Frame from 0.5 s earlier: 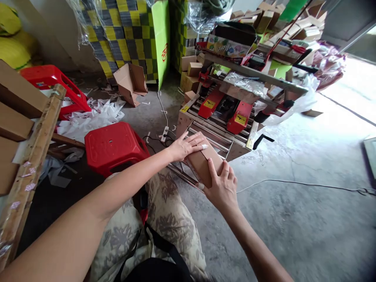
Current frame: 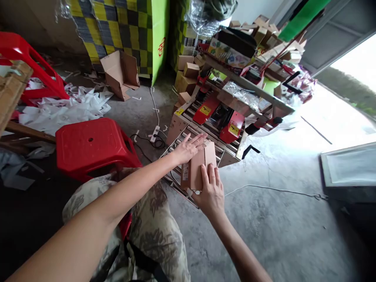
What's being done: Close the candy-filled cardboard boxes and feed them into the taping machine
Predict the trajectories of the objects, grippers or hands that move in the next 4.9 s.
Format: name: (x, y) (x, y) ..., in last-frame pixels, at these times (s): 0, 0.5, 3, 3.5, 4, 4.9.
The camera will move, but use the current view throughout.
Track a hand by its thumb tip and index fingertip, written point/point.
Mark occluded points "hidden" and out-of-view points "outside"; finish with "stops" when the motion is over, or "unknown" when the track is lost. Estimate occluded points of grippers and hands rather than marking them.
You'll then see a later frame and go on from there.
candy-filled cardboard box: outside outside outside (206, 186) (193, 177) (187, 178)
left hand: (194, 151)/(208, 144) (103, 212)/(107, 193) unknown

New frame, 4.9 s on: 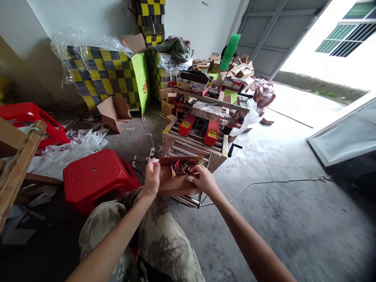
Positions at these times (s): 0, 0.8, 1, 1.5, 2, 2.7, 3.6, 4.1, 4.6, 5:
left hand: (159, 164)/(162, 160) (173, 172)/(180, 165) (173, 181)/(177, 174) (180, 192)/(178, 170) (176, 191)/(185, 169) (188, 191)/(186, 171) (186, 192)/(184, 177) (189, 193)/(195, 173) (191, 192)/(189, 169) (191, 193)/(188, 171)
right hand: (190, 178)/(192, 174) (190, 176)/(191, 175) (190, 176)/(192, 175) (191, 175)/(192, 175) (192, 175)/(191, 175) (192, 175)/(191, 175) (193, 156)/(193, 146) (188, 159)/(187, 161) (187, 151)/(191, 161) (188, 157)/(187, 161)

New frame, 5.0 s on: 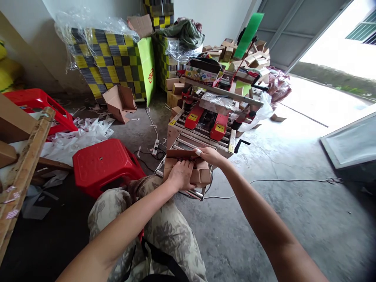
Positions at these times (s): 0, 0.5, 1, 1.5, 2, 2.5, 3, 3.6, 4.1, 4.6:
candy-filled cardboard box: (187, 168) (189, 171) (191, 167) (191, 167) (191, 168) (190, 168) (189, 171) (191, 170) (200, 141) hidden
left hand: (196, 186)/(193, 165) (185, 184)/(188, 157) (192, 181)/(187, 157) (195, 182)/(189, 155) (195, 180)/(189, 154) (193, 178)/(189, 156) (189, 161)/(186, 165) (191, 166)/(190, 155) (176, 164)/(174, 163) (66, 257)/(75, 248)
right hand: (194, 150)/(193, 154) (191, 173)/(192, 156) (203, 163)/(206, 157) (202, 163)/(202, 157) (197, 162)/(199, 156) (194, 158)/(198, 156) (198, 163)/(206, 153) (195, 166)/(204, 153) (194, 151)/(198, 136) (161, 164)/(160, 157)

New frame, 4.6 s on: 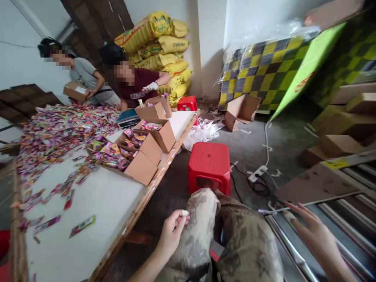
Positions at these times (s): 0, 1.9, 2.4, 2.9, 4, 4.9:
candy-filled cardboard box: (125, 161) (141, 207) (188, 235) outside (278, 274) (278, 270)
right hand: (290, 215)/(289, 203) (177, 213)/(163, 212) unknown

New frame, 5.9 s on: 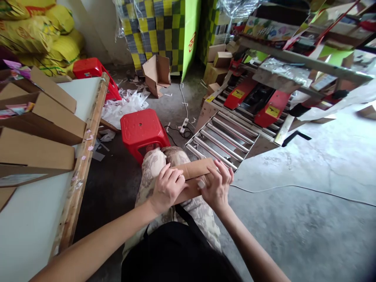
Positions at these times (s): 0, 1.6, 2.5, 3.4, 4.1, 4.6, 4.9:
candy-filled cardboard box: (34, 155) (34, 155) (12, 158) (224, 144) (222, 148) (224, 147) (221, 145)
left hand: (187, 183)/(185, 180) (187, 149)/(190, 149) outside (255, 159)/(260, 155) (221, 159)/(218, 150) (222, 149)/(225, 138) (226, 159)/(232, 144)

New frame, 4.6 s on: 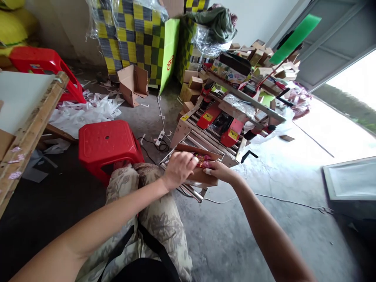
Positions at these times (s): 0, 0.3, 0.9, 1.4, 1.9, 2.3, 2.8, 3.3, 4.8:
left hand: (194, 173)/(197, 162) (198, 182)/(203, 167) (201, 183)/(198, 163) (205, 185)/(204, 172) (202, 186)/(205, 167) (202, 185)/(200, 168) (202, 182)/(198, 167) (202, 183)/(200, 168) (202, 183)/(202, 168)
right hand: (204, 169)/(202, 171) (207, 170)/(207, 160) (203, 164)/(200, 164) (203, 170)/(201, 158) (210, 173)/(208, 167) (206, 159)/(203, 157) (205, 158)/(203, 158) (219, 161)/(218, 163) (208, 174)/(205, 161)

